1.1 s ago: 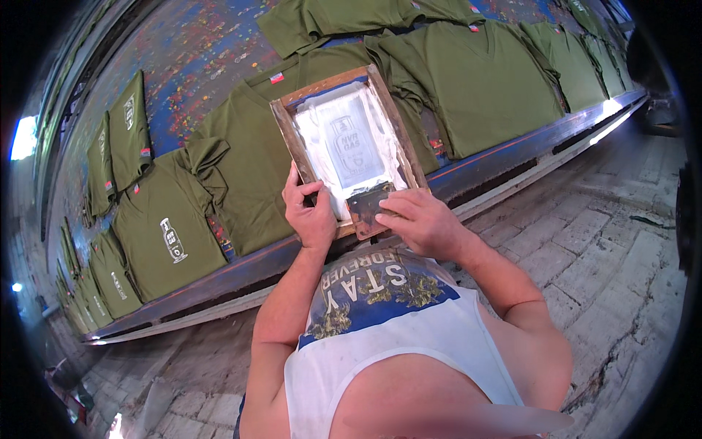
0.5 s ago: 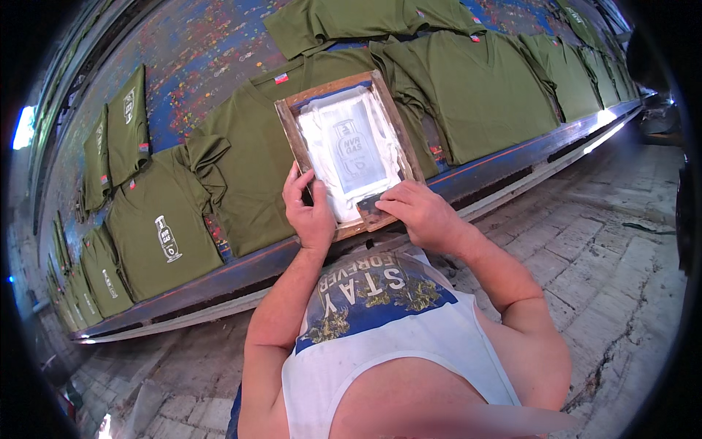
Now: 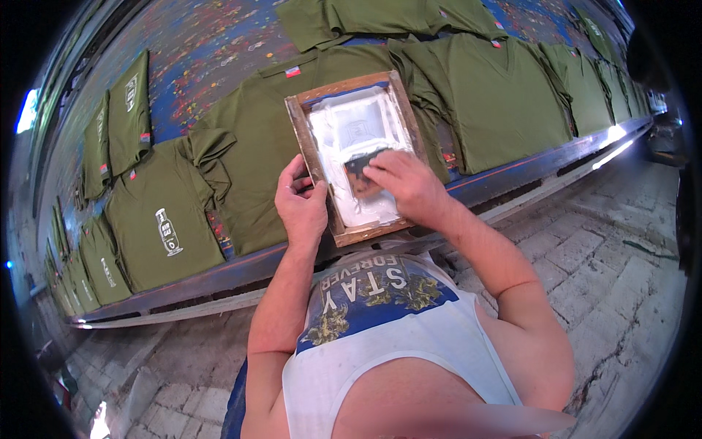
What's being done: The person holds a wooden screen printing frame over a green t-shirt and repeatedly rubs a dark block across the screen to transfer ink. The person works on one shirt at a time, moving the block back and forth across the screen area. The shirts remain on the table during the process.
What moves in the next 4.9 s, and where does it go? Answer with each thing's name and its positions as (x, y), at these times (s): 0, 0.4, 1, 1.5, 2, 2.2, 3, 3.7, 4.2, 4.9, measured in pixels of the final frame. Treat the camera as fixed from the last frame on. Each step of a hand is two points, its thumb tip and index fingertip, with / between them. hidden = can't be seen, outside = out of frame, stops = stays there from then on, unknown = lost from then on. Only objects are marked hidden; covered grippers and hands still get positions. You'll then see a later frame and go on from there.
dark flat squeegee block: (367, 175) (341, 118) (380, 237) (391, 265) (358, 278) (368, 292) (277, 339) hidden hidden hidden
left hand: (321, 182)/(303, 157) (331, 181)/(305, 157) (315, 187)/(294, 165) (315, 180)/(296, 159) (313, 193)/(307, 174) (318, 221)/(314, 202) (234, 317)/(229, 301) (176, 331)/(169, 321) (120, 340)/(113, 338) (84, 330)/(77, 329)
right hand: (387, 185)/(371, 171) (381, 113)/(354, 103) (398, 237)/(380, 226) (411, 233)/(407, 216) (394, 233)/(385, 231) (386, 241)/(373, 240) (209, 287)/(204, 286) (153, 278)/(139, 279) (117, 326)/(111, 324) (101, 292)/(95, 294)

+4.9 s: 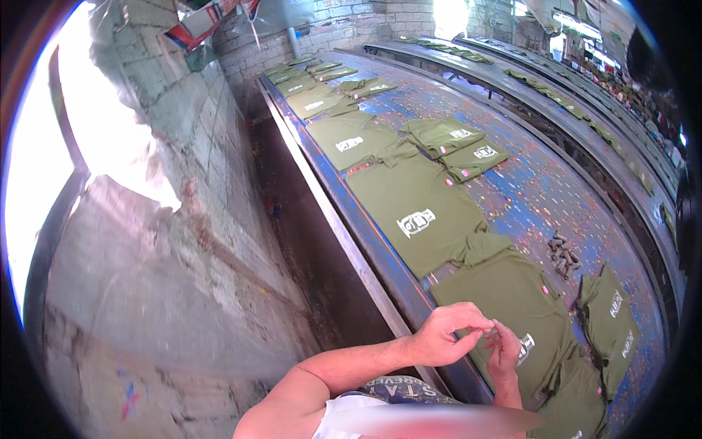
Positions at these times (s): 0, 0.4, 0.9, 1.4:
left hand: (478, 332)/(491, 324) (442, 278)/(450, 271) (385, 219)/(392, 216) (348, 180)/(357, 178)
right hand: (497, 337)/(493, 321) (470, 293)/(467, 278) (419, 243)/(415, 234) (380, 200)/(376, 194)

